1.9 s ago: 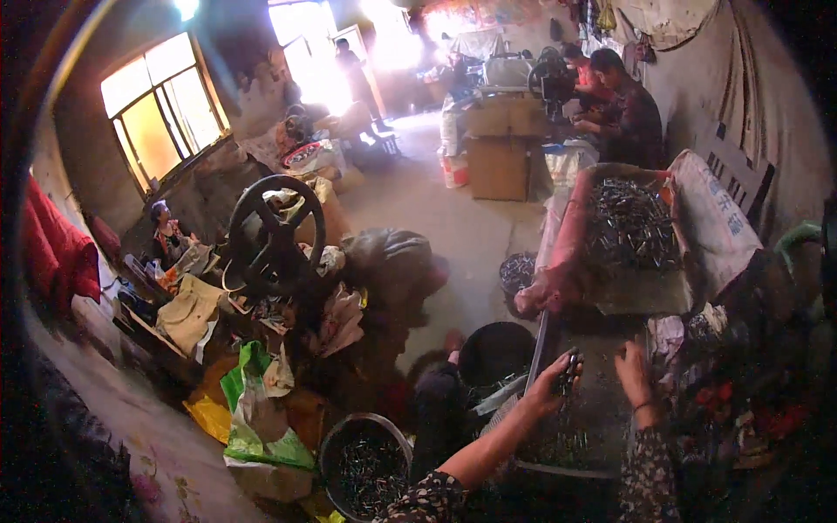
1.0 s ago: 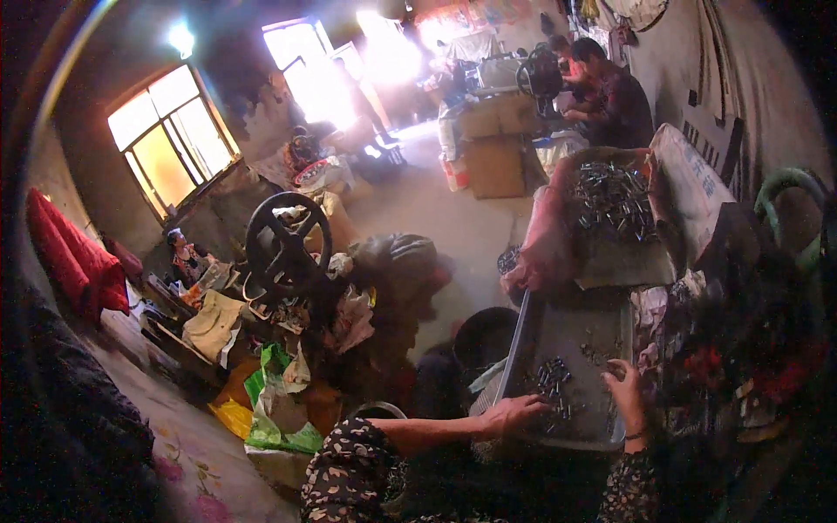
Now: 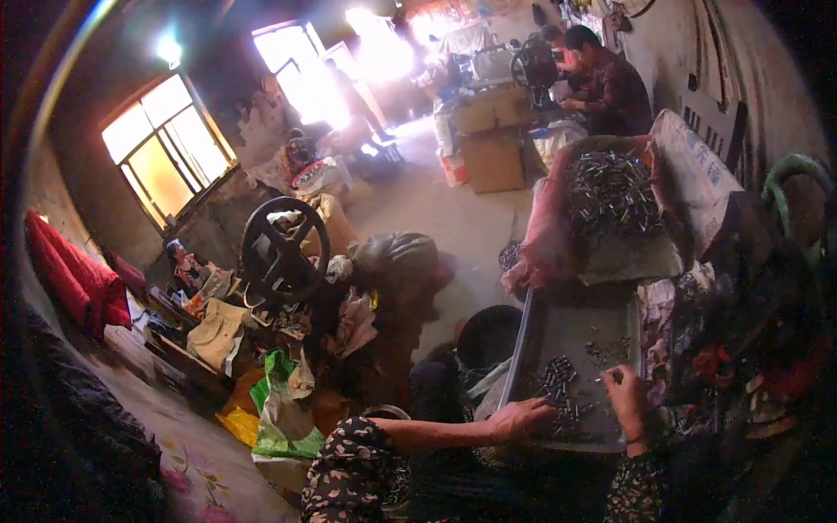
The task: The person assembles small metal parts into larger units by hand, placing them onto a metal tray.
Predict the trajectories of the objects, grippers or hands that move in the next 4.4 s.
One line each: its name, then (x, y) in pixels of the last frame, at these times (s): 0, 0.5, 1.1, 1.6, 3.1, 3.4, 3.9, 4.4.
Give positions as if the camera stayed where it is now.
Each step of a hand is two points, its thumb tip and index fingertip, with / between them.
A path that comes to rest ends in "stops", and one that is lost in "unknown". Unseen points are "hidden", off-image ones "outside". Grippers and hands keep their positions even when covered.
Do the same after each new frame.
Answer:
left hand: (540, 429)/(553, 409) (540, 435)/(553, 408) (538, 433)/(551, 408) (535, 417)/(542, 406) (534, 422)/(553, 404) (537, 415)/(551, 402) (533, 397)/(536, 388) (572, 373)/(573, 370)
right hand: (606, 376)/(611, 376) (605, 375)/(610, 374) (600, 377)/(605, 375) (666, 342)/(671, 343) (709, 359)/(715, 358) (715, 353)/(720, 351) (635, 350)/(639, 345) (641, 352)/(638, 351)

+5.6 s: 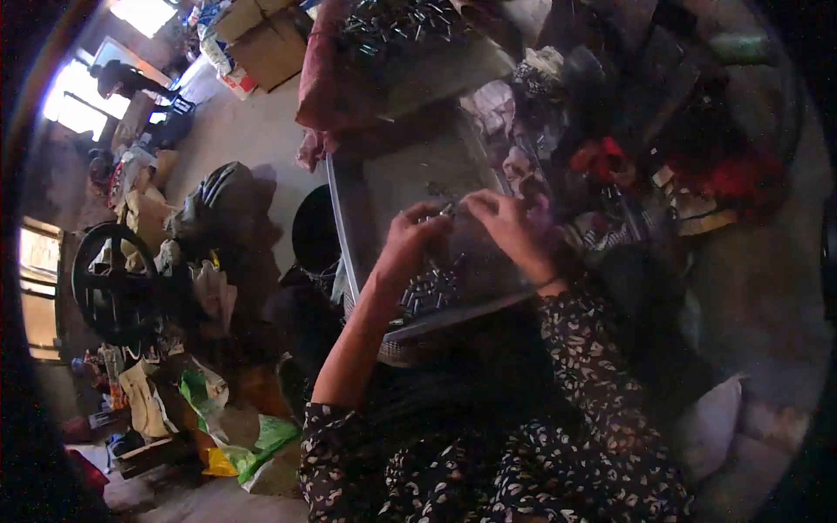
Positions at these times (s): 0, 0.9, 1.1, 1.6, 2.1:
small silver metal pin: (451, 207) (455, 220) (455, 223) (451, 227) (474, 223)
left hand: (444, 219)/(446, 215) (449, 229)/(450, 228) (448, 235)/(451, 234) (443, 233)/(442, 232) (467, 226)/(471, 232)
right hand: (468, 203)/(471, 201) (463, 208)/(461, 210) (462, 210)/(460, 218) (456, 216)/(454, 215) (476, 209)/(479, 213)

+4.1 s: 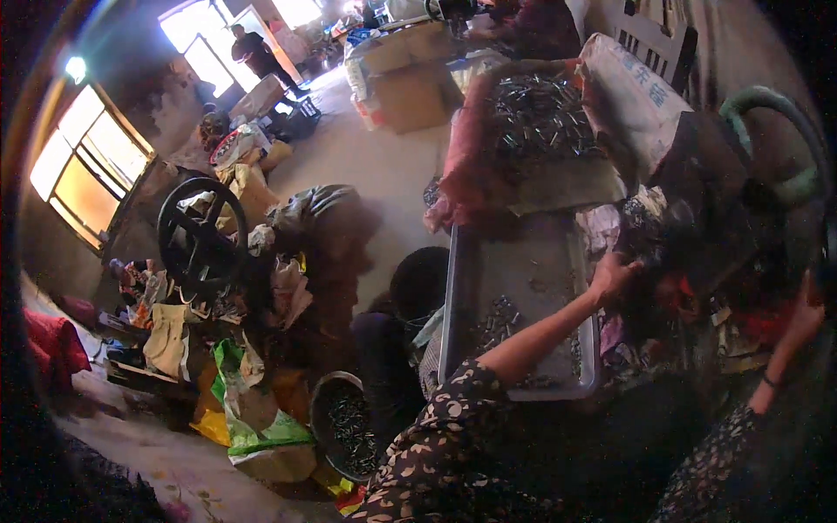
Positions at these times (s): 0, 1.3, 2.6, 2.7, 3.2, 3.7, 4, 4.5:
small dark metal tool: hidden (530, 269) (558, 307) (559, 307) (563, 308) (542, 276) stops
green-wrapped press handwheel: (789, 183) hidden hidden hidden hidden hidden hidden (758, 147)
left hand: (634, 262)/(624, 261) (512, 269)/(519, 272) (548, 304)/(548, 296) (547, 306)/(547, 299) (550, 310)/(551, 302) (528, 299)/(522, 294) (514, 321)/(519, 298) (533, 312)/(532, 307)
right hand: (799, 277)/(818, 273) (544, 270)/(551, 260) (559, 319)/(565, 306) (559, 318)/(565, 307) (561, 317)/(563, 307) (567, 314)/(571, 304) (561, 323)/(563, 312) (569, 314)/(571, 305)

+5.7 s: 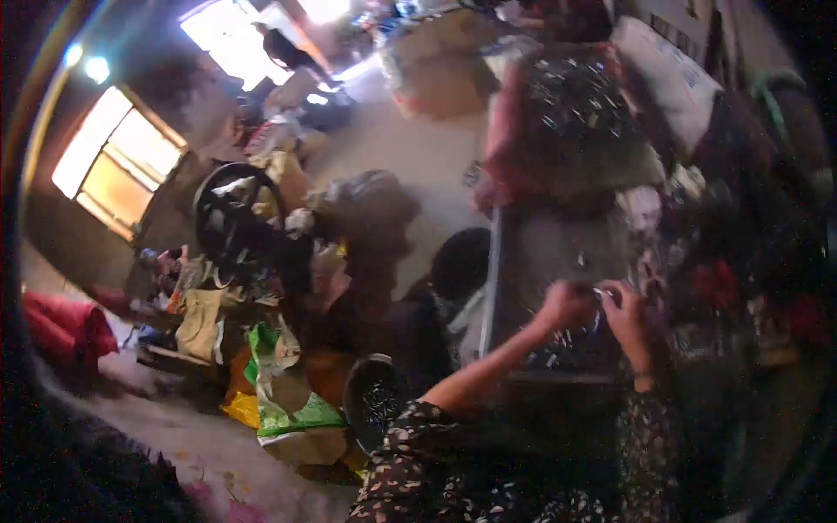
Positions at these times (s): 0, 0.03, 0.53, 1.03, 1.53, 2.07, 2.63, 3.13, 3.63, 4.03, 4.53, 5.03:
small silver metal pin: (600, 292) (599, 290) (591, 282) (587, 284) (589, 287) (591, 289) (595, 285) (603, 291) (610, 298) (667, 288) hidden hidden
left hand: (587, 296)/(587, 293) (585, 295)/(585, 292) (580, 285)/(585, 280) (580, 288)/(583, 289) (576, 292)/(578, 293) (580, 291)/(581, 289) (582, 285)/(587, 290) (579, 293)/(585, 300) (600, 299)/(605, 303) (578, 299)/(584, 304) (597, 319)/(597, 318) (592, 319)/(591, 317)
right hand: (603, 293)/(602, 286) (603, 291)/(603, 284) (611, 279)/(605, 277) (607, 279)/(602, 279) (603, 281)/(601, 279) (602, 282)/(599, 286) (606, 278)/(604, 280) (606, 281)/(606, 279) (625, 291)/(620, 290) (676, 282)/(676, 284) (642, 295)/(640, 297) (607, 306)/(603, 311)

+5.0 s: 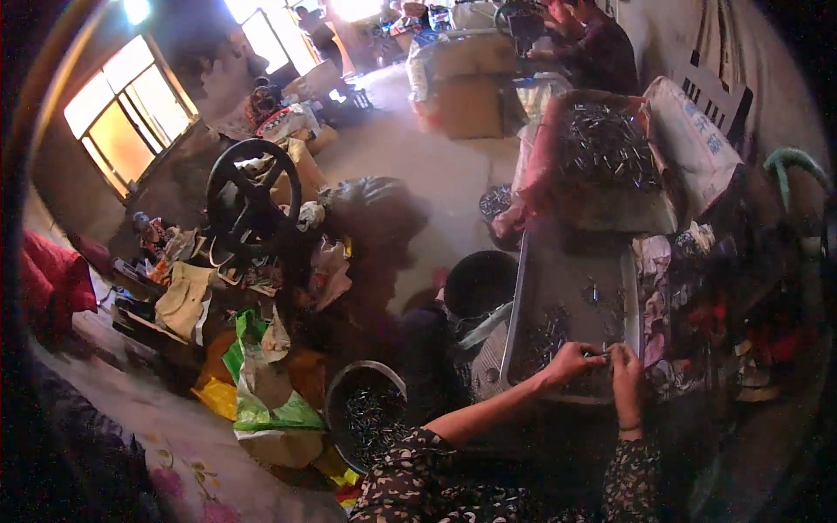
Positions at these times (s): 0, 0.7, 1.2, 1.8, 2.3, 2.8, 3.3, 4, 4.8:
left hand: (601, 358)/(598, 356) (567, 391)/(572, 371) (559, 382)/(561, 361) (562, 366)/(558, 354) stops
right hand: (617, 347)/(611, 351) (614, 454)/(616, 427) outside/(658, 514) (621, 520)/(623, 504) (591, 496)/(587, 478) (569, 486)/(565, 468) (569, 485)/(564, 466) (567, 482)/(564, 466) (561, 486)/(554, 469)

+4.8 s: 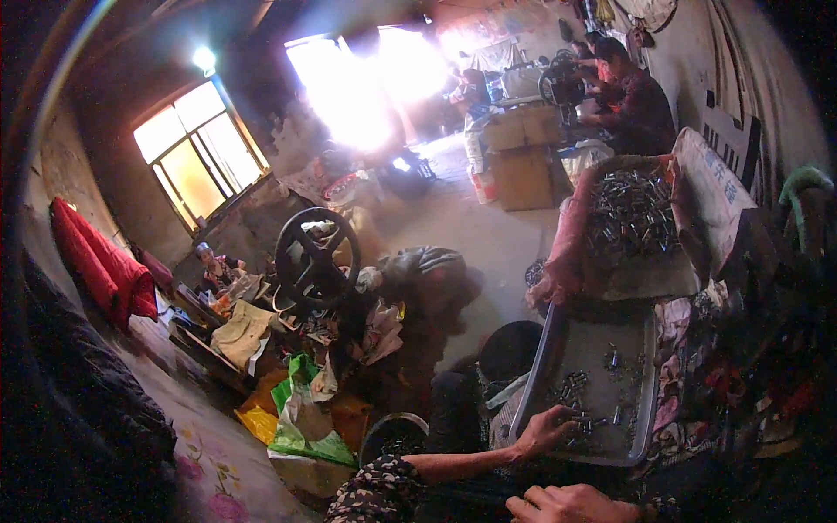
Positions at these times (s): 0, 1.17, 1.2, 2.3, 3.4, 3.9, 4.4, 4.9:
left hand: (572, 424)/(569, 414) (573, 423)/(569, 412) (573, 423)/(570, 412) (573, 423)/(570, 414) (570, 421)/(566, 413) (580, 420)/(580, 410) (589, 418)/(588, 410) (594, 418)/(593, 410)
right hand: (527, 522)/(523, 506) (496, 516)/(498, 499) (492, 519)/(493, 504) outside/(486, 518) outside/(482, 520) (632, 471)/(625, 464) (708, 479)/(695, 469) (693, 480)/(676, 478)

